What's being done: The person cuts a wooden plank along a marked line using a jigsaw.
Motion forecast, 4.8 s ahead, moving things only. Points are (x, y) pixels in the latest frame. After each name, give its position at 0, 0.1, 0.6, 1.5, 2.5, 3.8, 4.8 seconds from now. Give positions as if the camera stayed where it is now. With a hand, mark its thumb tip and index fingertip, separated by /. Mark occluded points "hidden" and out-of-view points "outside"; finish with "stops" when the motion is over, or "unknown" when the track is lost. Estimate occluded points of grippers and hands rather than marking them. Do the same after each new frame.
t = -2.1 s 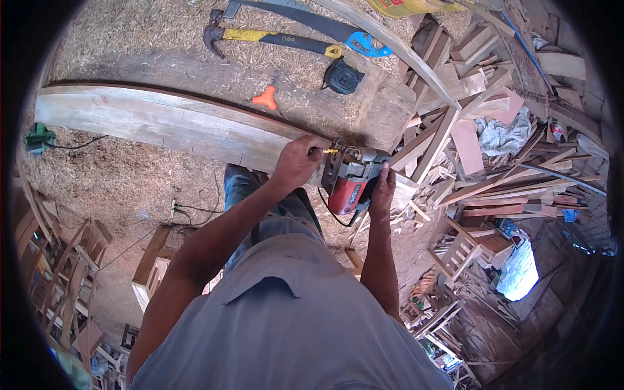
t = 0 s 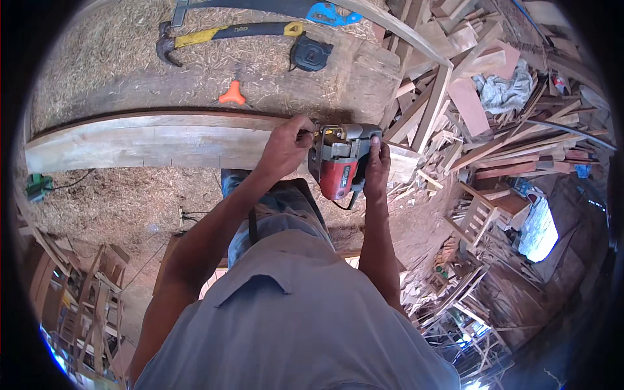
red and black jigsaw: (341, 159) (340, 159) (341, 159) (356, 167) (376, 175) (367, 180) (364, 180)
yellow jigsaw blade: (323, 131) (324, 132) (325, 131) (319, 137) (325, 146) (333, 148) (330, 143)
left hand: (311, 136)/(312, 130) (311, 136)/(311, 131) (309, 134)/(311, 126) (309, 141)/(307, 136) (318, 157)/(315, 153) (325, 160)/(321, 156) (321, 155)/(318, 151)
right hand: (375, 138)/(368, 139) (375, 138)/(367, 139) (375, 138)/(367, 139) (388, 145)/(378, 138) (399, 158)/(387, 154) (393, 163)/(385, 160) (391, 162)/(384, 158)

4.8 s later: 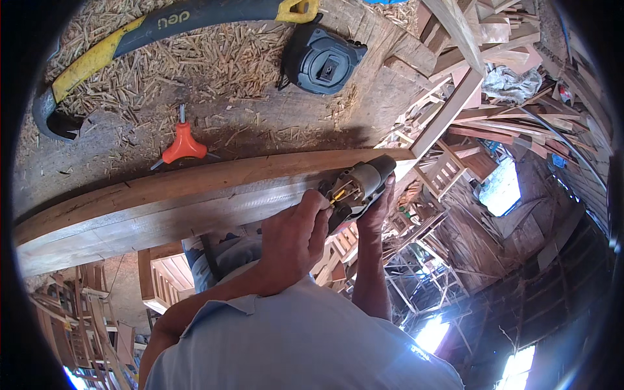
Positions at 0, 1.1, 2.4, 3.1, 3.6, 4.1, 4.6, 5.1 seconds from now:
red and black jigsaw: (358, 191) (326, 170) (305, 269) (313, 272) (329, 285) (309, 260) (305, 251) (309, 256)
yellow jigsaw blade: (337, 195) hidden (280, 248) (331, 262) (339, 253) (357, 251) (358, 273) (343, 283)
left hand: (326, 212)/(323, 209) (291, 166)/(301, 151) (291, 260)/(303, 223) (341, 268)/(337, 227) (344, 287)/(356, 239) (300, 288)/(325, 214) (291, 272)/(297, 225) (299, 279)/(308, 234)
right hand: (392, 178)/(381, 163) (356, 174)/(372, 159) (334, 238)/(336, 212) (311, 267)/(341, 258) (332, 256)/(344, 252) (359, 255)/(358, 248) (366, 279)/(365, 267) (347, 284)/(353, 279)

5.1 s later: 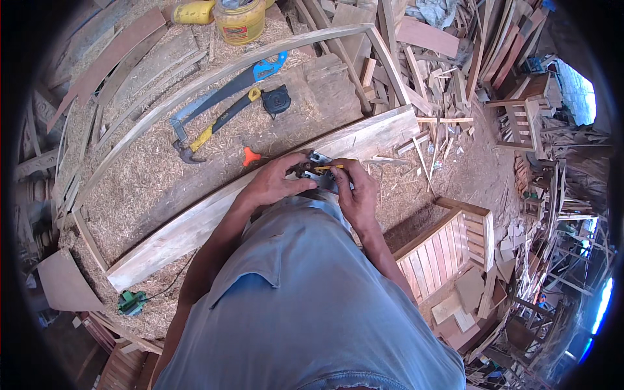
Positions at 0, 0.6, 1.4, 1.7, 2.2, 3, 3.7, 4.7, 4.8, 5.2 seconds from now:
red and black jigsaw: (317, 174) (318, 173) (322, 172) (322, 171) (325, 171) (323, 171) (320, 166) (317, 171) (314, 174) (293, 184)
yellow jigsaw blade: (329, 167) (323, 170) (323, 170) (322, 170) (321, 168) (318, 169) (319, 163) (308, 164) (306, 169) (278, 197)
left hand: (314, 187)/(312, 163) (300, 175)/(310, 154) (302, 174)/(307, 154) (303, 175)/(308, 154) (308, 174)/(311, 154) (307, 176)/(311, 157) (303, 174)/(306, 157) (297, 171)/(291, 157) (301, 183)/(290, 167) (258, 194)/(265, 184)
right hand: (335, 169)/(335, 162) (335, 175)/(334, 169) (334, 174)/(334, 168) (333, 174)/(333, 168) (335, 171)/(332, 166) (328, 173)/(326, 165) (327, 170)/(328, 155) (317, 192)/(313, 147) (312, 196)/(311, 149) (285, 210)/(302, 161)

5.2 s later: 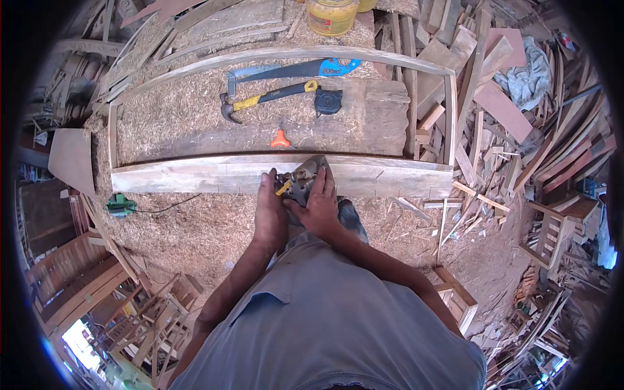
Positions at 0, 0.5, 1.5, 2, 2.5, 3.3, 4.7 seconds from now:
yellow jigsaw blade: (284, 188) (265, 170) (285, 163) (280, 161) (283, 159) (285, 158) (267, 171)
orange three-way hex key: (280, 139) (280, 139) (306, 111) (309, 154) (297, 164) (300, 162) (338, 158)
left hand: (265, 176)/(280, 170) (245, 159)/(270, 155) (265, 160)/(281, 158) (264, 157)/(279, 155) (270, 155)/(283, 153) (273, 155)/(287, 156) (284, 157)/(280, 158)
right hand: (284, 203)/(323, 167) (282, 191)/(313, 159) (299, 122)/(302, 109) (304, 157)/(309, 148) (301, 167)/(300, 156) (304, 168)/(300, 155) (321, 161)/(335, 152)

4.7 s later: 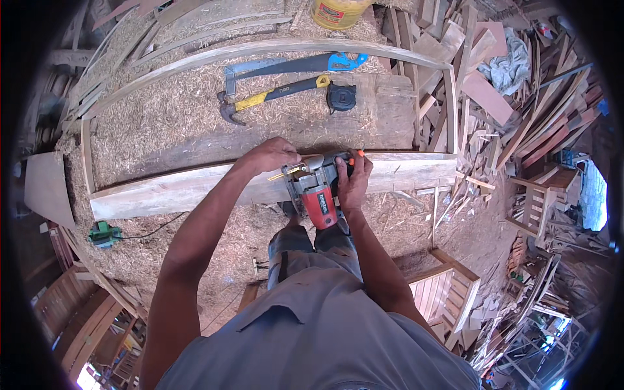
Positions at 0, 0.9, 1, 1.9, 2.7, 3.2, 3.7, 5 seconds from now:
yellow jigsaw blade: (280, 175) (295, 166) (296, 167) (296, 170) (296, 171) (296, 171) hidden hidden
orange three-way hex key: (357, 156) (356, 159) (356, 159) (354, 168) (348, 167) (350, 171) (350, 170) (353, 166)
left hand: (298, 159)/(291, 161) (299, 171)/(294, 162) (299, 171)/(294, 162) (298, 177)/(295, 168) (290, 176)/(293, 169) stops
right hand: (338, 160)/(352, 150) (337, 160)/(350, 153) (337, 160)/(350, 153) (337, 166)/(349, 162) (331, 166)/(342, 164) (332, 168)/(346, 167) (332, 166)/(346, 166) (324, 185)/(346, 159)

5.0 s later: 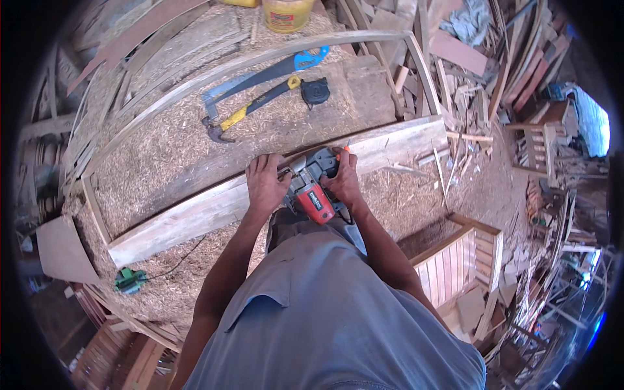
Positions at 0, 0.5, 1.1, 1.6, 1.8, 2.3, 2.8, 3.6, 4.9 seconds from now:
yellow jigsaw blade: hidden (267, 184) (271, 183) (272, 182) (273, 180) (277, 172) stops
orange three-way hex key: (343, 152) (339, 149) (343, 154) (340, 143) (310, 162) (297, 162) (294, 157) (306, 152) (298, 165)
left hand: (287, 174)/(281, 162) (259, 181)/(256, 176) (286, 179)/(276, 181) (288, 178)/(258, 184) (286, 176)/(257, 183) (289, 169)/(258, 180) stops
right hand: (322, 177)/(335, 147) (321, 172)/(334, 145) (324, 176)/(337, 144) (331, 153)/(329, 141) (309, 166)/(301, 155) (299, 163)/(289, 158) (297, 163)/(286, 156) (303, 162)/(293, 147) (301, 167)/(294, 161)

